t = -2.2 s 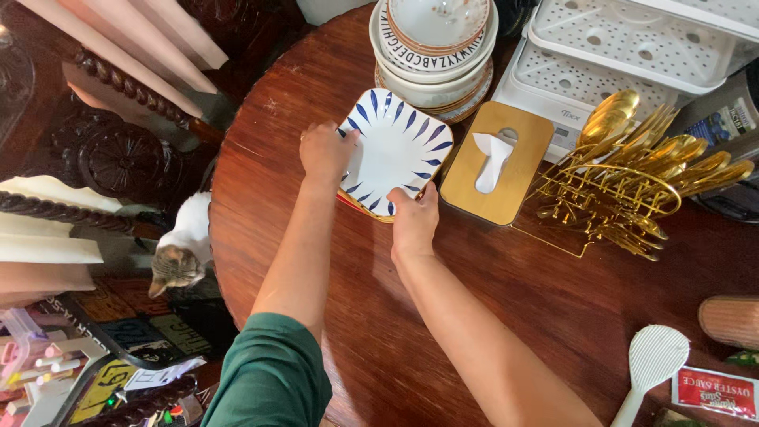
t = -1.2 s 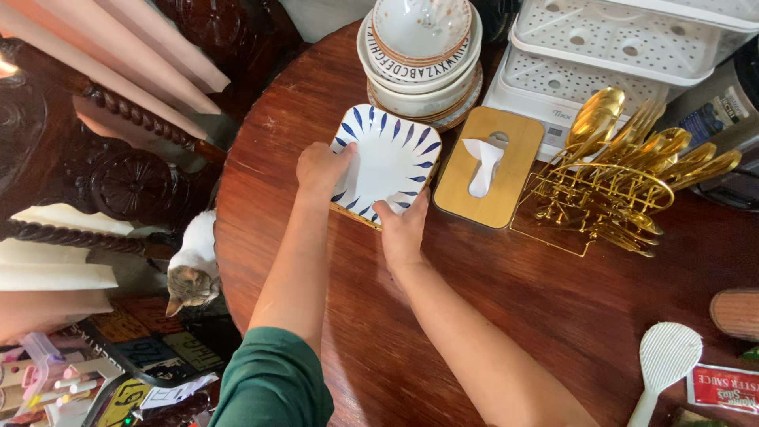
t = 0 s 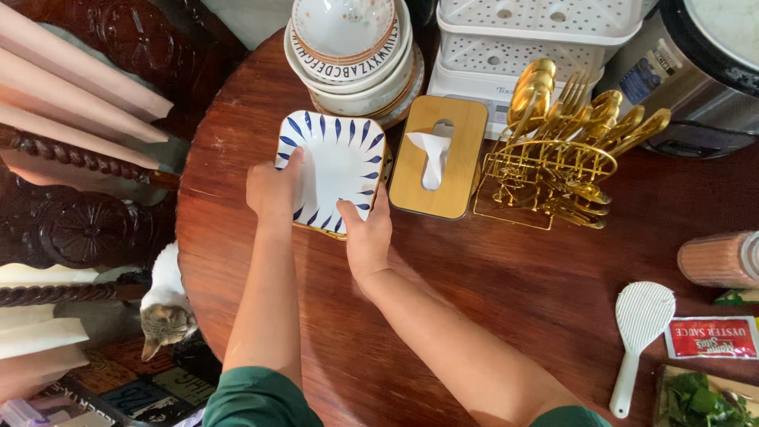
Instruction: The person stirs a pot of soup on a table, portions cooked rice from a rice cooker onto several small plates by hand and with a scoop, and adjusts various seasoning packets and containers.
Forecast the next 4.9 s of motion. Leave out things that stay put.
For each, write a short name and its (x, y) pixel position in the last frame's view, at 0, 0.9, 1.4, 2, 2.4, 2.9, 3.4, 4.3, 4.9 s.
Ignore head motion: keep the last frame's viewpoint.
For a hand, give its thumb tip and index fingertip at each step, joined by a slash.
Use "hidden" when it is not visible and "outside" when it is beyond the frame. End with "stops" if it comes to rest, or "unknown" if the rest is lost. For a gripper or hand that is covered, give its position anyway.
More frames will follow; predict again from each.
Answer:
white square plate with blue petal pattern: (330, 172) (378, 318) (527, 380) (569, 374) (566, 366) stops
gray rice cooker inner pot: hidden outside outside outside outside outside outside outside (394, 329)
left hand: (300, 152)/(278, 171) (347, 304)/(330, 310) (485, 360)/(446, 348) (528, 356)/(487, 343) (533, 364)/(495, 343) outside (702, 26)/(690, 10) outside (342, 402)/(320, 385)
right hand: (341, 202)/(364, 178) (422, 370)/(435, 311) outside/(569, 384) (614, 426)/(616, 380) (613, 408)/(625, 368) outside outside unknown

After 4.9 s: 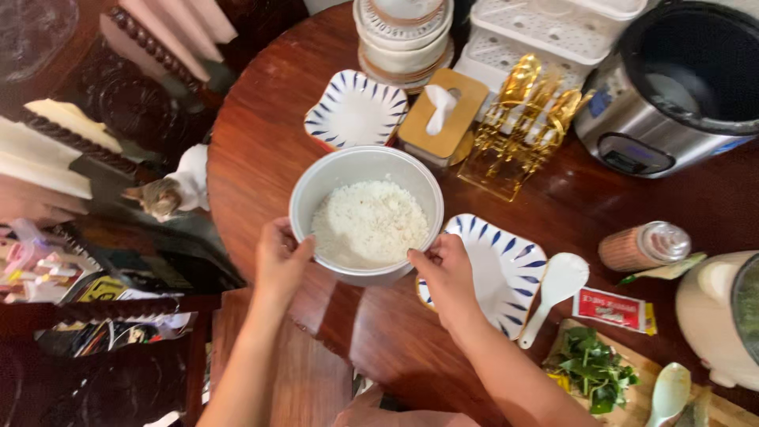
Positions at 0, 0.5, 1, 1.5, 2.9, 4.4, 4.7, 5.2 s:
gray rice cooker inner pot: (366, 215) (368, 211) (370, 210) (370, 210) (381, 199) (377, 207) stops
white plastic rice paddle: (559, 287) (559, 287) (559, 287) (581, 281) (366, 201) (415, 227) (483, 285) (491, 278)
left hand: (314, 236)/(300, 220) (321, 238)/(305, 224) (519, 321)/(523, 304) (563, 336)/(573, 289) (350, 192)/(348, 187) (384, 263)/(386, 251) (448, 298)/(445, 295) (454, 296)/(460, 277)
right hand: (412, 253)/(425, 244) (413, 256)/(425, 249) (591, 282)/(581, 288) (657, 310)/(656, 300) (421, 232)/(442, 205) (531, 296)/(548, 273) (527, 318)/(547, 301) (520, 322)/(528, 320)

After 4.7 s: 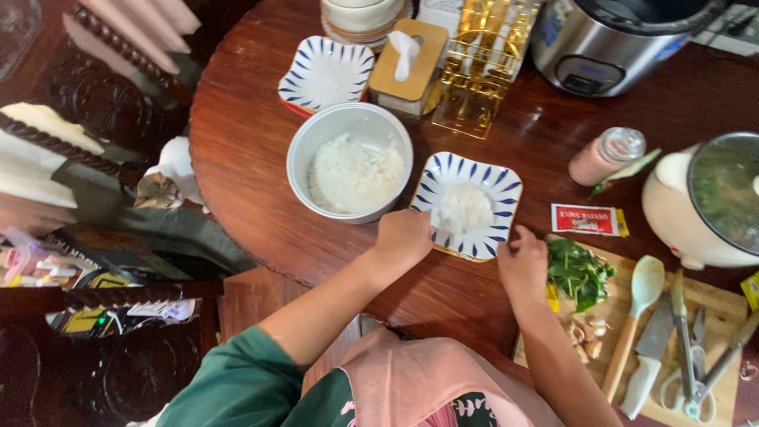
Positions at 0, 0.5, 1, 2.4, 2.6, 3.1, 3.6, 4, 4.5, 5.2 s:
white plastic rice paddle: (457, 213) (462, 203) (469, 204) (346, 181) (358, 184) (368, 169) (377, 156) (371, 149) (452, 204) (468, 213)
left hand: (425, 229)/(423, 228) (429, 222)/(432, 205) (444, 221)/(450, 215) (345, 149)/(346, 146) (368, 155)/(369, 157) (393, 143)/(389, 143) (375, 179)/(371, 174) (363, 177)/(360, 171) (427, 239)/(433, 221) (438, 232)/(446, 221)
right hand: (503, 244)/(518, 226) (497, 249)/(504, 248) (498, 249)/(513, 230) (495, 245)/(512, 228) (496, 245)/(511, 228) (499, 242)/(505, 233) (496, 243)/(504, 232) (494, 244)/(510, 231) stops

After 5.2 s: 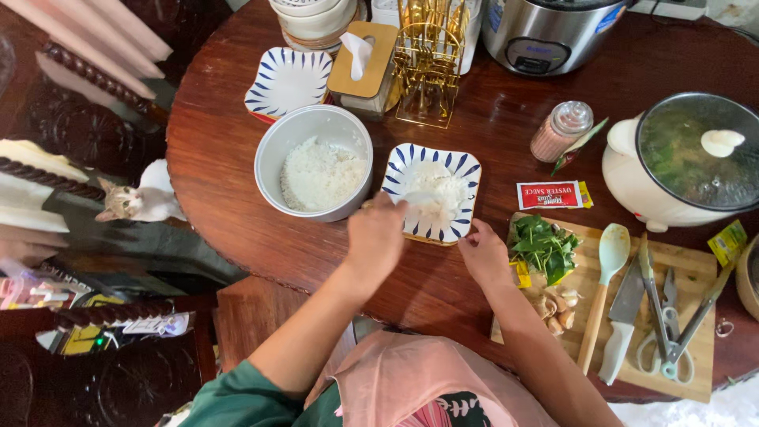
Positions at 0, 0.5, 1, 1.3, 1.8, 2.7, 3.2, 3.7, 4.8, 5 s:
white square plate with blue petal pattern: (431, 192) (431, 192) (431, 192) (431, 192) (431, 192) (474, 162) (484, 152) (442, 251) stops
white plastic rice paddle: (417, 200) (317, 161) (323, 165) (323, 165) (323, 165) (323, 165) (323, 165) (323, 165) (308, 152) (311, 174)
left hand: (390, 222)/(398, 211) (311, 182)/(308, 172) (363, 186)/(358, 168) (416, 228)/(417, 210) (380, 225)/(375, 216) (441, 189)/(434, 192) (447, 178)/(432, 165) (403, 277)/(386, 260) (298, 172)/(300, 172) (284, 166)/(287, 165)
right hand: (461, 240)/(475, 220) (468, 239)/(477, 223) (507, 264)/(502, 254) (525, 271)/(513, 272) (476, 236)/(484, 225) (512, 194)/(522, 195) (518, 186)/(531, 184) (477, 290)/(489, 282) (405, 243)/(407, 229) (373, 202)/(383, 183)

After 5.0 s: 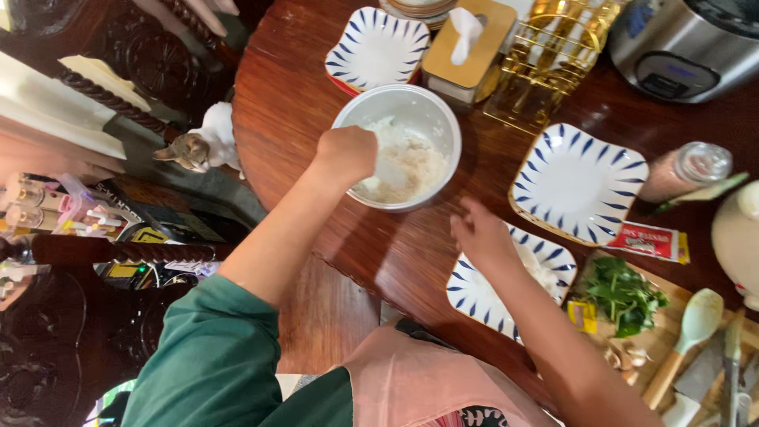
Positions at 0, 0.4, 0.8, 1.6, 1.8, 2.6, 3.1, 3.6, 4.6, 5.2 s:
white plastic rice paddle: (388, 172) hidden hidden (407, 148) (412, 145) (583, 188) (590, 179) (463, 122) (590, 187) (558, 198)
left hand: (362, 157)/(363, 156) (397, 150)/(399, 150) (407, 167)/(407, 165) (384, 170)/(384, 163) (382, 168)/(384, 158) (541, 188)/(547, 182) (531, 217)/(551, 187) (445, 175)/(440, 150) (530, 194)/(546, 184) (519, 193)/(528, 191)
right hand: (453, 220)/(465, 200) (430, 184)/(437, 176) (432, 188)/(443, 175) (464, 196)/(481, 175) (529, 210)/(537, 188) (591, 219)/(611, 203) (589, 209)/(610, 190) (467, 189)/(465, 168) (560, 246)/(564, 235) (564, 225)/(572, 218)

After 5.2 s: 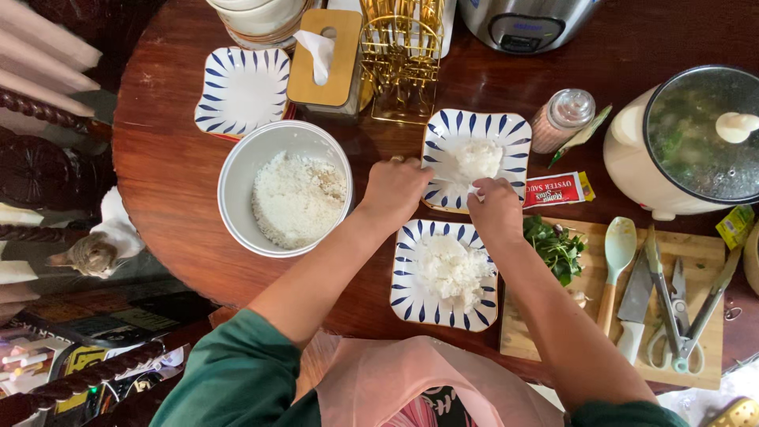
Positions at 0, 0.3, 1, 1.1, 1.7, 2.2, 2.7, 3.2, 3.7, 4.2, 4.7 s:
white square plate with blue petal pattern: (477, 159) (477, 159) (477, 159) (477, 159) (480, 161) (483, 159) (480, 162) (485, 161) (456, 218) (340, 302) (332, 289)
white plastic rice paddle: (448, 176) (445, 177) (430, 250) (435, 249) (449, 254) (488, 158) (493, 160) (490, 159) (393, 182) (301, 219) (293, 214)
left hand: (412, 184)/(420, 178) (410, 191)/(419, 183) (392, 275)/(412, 262) (391, 269)/(402, 260) (425, 281)/(410, 269) (435, 200)/(455, 165) (450, 190)/(465, 162) (442, 199)/(461, 166) (368, 229)/(373, 204) (290, 270)/(288, 244) (282, 263)/(281, 243)
right hand: (471, 195)/(476, 185) (452, 202)/(470, 193) (468, 270)/(467, 261) (470, 272)/(471, 266) (511, 197)/(537, 192) (514, 192)/(533, 199) (510, 193)/(520, 207) (523, 190)/(537, 186) (510, 225)/(516, 209) (365, 262)/(365, 249) (349, 240)/(347, 231)

